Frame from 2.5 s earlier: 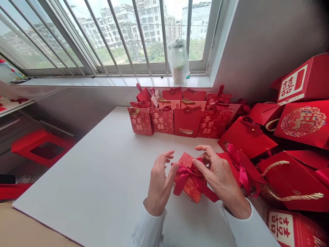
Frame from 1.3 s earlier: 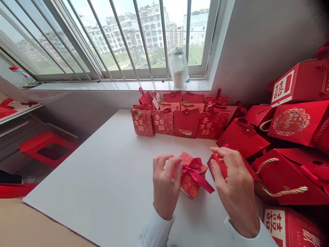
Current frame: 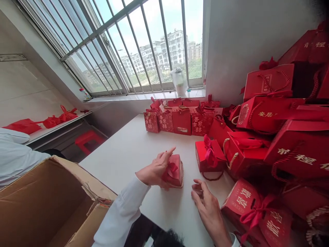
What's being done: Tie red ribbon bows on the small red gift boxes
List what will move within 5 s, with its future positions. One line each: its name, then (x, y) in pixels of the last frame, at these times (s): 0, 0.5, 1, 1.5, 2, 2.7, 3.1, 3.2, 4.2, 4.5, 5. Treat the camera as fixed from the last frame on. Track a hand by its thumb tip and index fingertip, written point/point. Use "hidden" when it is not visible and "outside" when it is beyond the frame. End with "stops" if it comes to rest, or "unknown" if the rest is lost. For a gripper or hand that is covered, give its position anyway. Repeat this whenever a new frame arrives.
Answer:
patterned red gift box with gold cord handle: hidden (172, 173) (163, 172) (155, 164) (155, 159) (157, 151) (160, 150) (160, 150) (161, 153) (166, 156) (165, 156)
right hand: (195, 189)/(194, 182) (186, 171)/(188, 165) (173, 154)/(184, 145) (158, 151)/(171, 140) (162, 139)/(162, 128) (153, 122)/(146, 113) (159, 123)/(155, 113) (159, 122)/(156, 112) (165, 135)/(159, 130) (166, 138)/(161, 133) (165, 138)/(160, 133)

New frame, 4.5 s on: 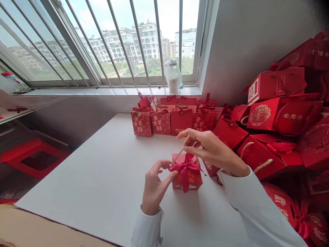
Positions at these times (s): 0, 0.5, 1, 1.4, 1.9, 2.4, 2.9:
patterned red gift box with gold cord handle: (187, 172) (186, 172) (187, 174) (190, 174) (187, 171) (191, 175) (186, 163)
left hand: (176, 169)/(173, 165) (171, 161)/(170, 161) (187, 175)/(174, 152) (197, 187)/(174, 143) (197, 192)/(182, 146) (197, 192)/(196, 145) (193, 167)/(190, 131)
right hand: (187, 148)/(177, 141) (185, 148)/(176, 141) (185, 152)/(175, 147) (187, 149)/(178, 145) (177, 144)/(179, 143) (192, 143)/(188, 142) (234, 165)/(226, 161)

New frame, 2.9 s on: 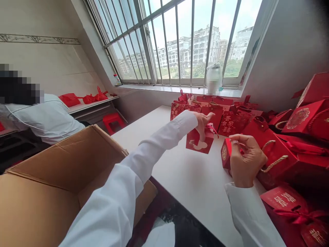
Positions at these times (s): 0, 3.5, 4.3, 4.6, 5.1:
plain red gift box with red cord handle: (228, 153) (228, 153) (216, 152) (216, 151) (218, 153)
left hand: (203, 139)/(211, 117) (219, 135)/(219, 120) (218, 124)/(214, 128) (219, 123)/(216, 127) (212, 132)/(210, 133)

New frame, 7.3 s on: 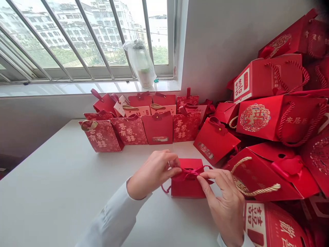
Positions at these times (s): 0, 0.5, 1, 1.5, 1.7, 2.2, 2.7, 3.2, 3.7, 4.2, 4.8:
plain red gift box with red cord handle: (188, 179) (189, 179) (195, 182) (197, 183) (197, 184) (196, 186) (191, 186) (194, 188) stops
left hand: (181, 169)/(176, 176) (181, 161)/(171, 168) (187, 163)/(176, 170) (191, 174)/(188, 158) (188, 180)/(187, 160) (186, 181)/(185, 161) (184, 190)/(188, 161) (186, 187)/(185, 164) (185, 167)/(194, 170) (182, 164)/(194, 168) (182, 163)/(189, 169)
right hand: (202, 178)/(201, 180) (207, 178)/(207, 182) (216, 182)/(213, 183) (219, 179)/(215, 181) (220, 182)/(216, 184) (219, 189)/(219, 198) (193, 177)/(190, 178) (208, 183)/(206, 175) (207, 190)/(203, 188) (205, 190)/(206, 176) (203, 194)/(202, 181)

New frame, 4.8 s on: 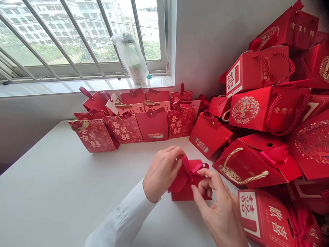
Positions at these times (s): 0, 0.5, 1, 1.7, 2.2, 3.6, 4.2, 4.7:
plain red gift box with red cord handle: (189, 181) (188, 179) (188, 181) (193, 182) (194, 183) (194, 186) stops
left hand: (177, 158)/(184, 164) (175, 158)/(185, 163) (175, 160)/(184, 165) (174, 168)/(182, 172) (171, 170)/(181, 172) (182, 166)/(187, 169) (183, 167)/(185, 176) (180, 167)/(185, 176)
right hand: (198, 186)/(197, 174) (185, 196)/(174, 195) (207, 173)/(204, 161) (205, 179)/(201, 176) (212, 185)/(202, 186) (213, 180)/(205, 174) (209, 180)/(203, 178) (212, 180)/(206, 180)

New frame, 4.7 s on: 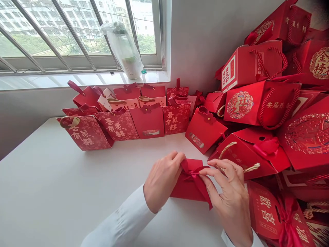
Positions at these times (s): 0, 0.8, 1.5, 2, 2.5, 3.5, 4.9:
plain red gift box with red cord handle: (189, 180) (189, 181) (196, 183) (187, 181) stops
left hand: (176, 163)/(180, 171) (173, 163)/(181, 166) (191, 177)/(192, 188) (183, 174)/(188, 166) (188, 163)/(181, 171) (183, 167)/(181, 160) (172, 161)/(179, 156)
right hand: (206, 174)/(201, 174) (209, 180)/(204, 180) (206, 172)/(202, 173) (205, 176)/(201, 176) (198, 178)/(195, 180) (201, 183)/(197, 185) (204, 185)/(200, 187)

